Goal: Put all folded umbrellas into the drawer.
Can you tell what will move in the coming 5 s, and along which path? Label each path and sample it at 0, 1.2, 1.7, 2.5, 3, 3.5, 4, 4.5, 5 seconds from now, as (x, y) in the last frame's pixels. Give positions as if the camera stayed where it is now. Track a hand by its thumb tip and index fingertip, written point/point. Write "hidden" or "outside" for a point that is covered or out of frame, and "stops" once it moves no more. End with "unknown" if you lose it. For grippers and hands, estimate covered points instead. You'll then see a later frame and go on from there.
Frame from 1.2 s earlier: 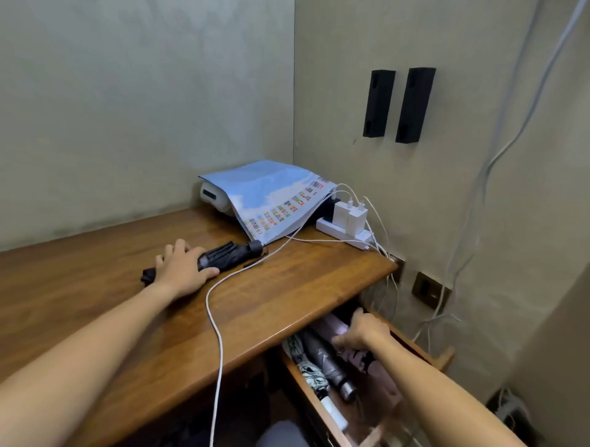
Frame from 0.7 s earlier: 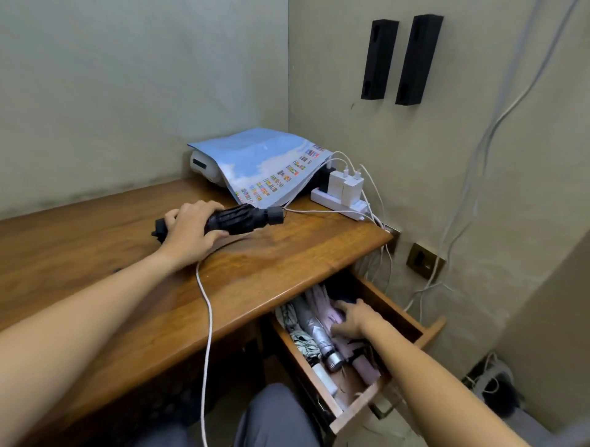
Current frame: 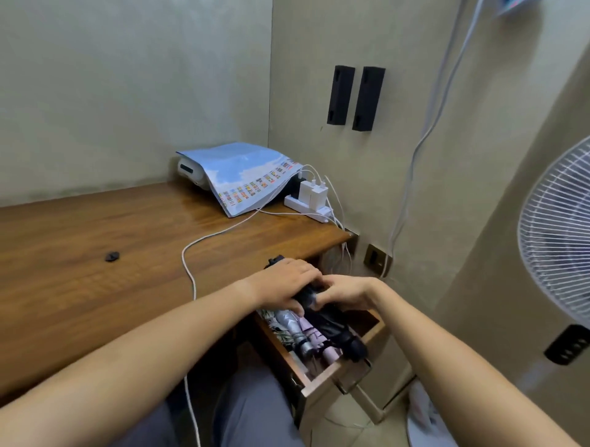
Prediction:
black folded umbrella: (316, 309) (289, 327) hidden hidden hidden hidden hidden hidden hidden
wooden desk drawer: (324, 348) (315, 336) (297, 310) (275, 297) (275, 296) (279, 305) stops
long white power cable: (377, 282) (377, 282) (377, 282) (377, 282) (377, 282) (377, 282) (377, 282) (348, 293) (359, 295)
left hand: (304, 312)/(317, 280) (262, 273)/(264, 250) (261, 270)/(264, 250) (249, 261)/(264, 248) (250, 260)/(263, 247) (270, 247)/(267, 245) (275, 246)/(271, 241) stops
right hand: (313, 311)/(303, 297) (362, 332)/(386, 309) (317, 293)/(354, 280) (255, 296)/(305, 267) (258, 304)/(306, 268) (296, 305)/(293, 288) (308, 295)/(312, 282) (335, 288)/(351, 282) (292, 282)/(311, 273)

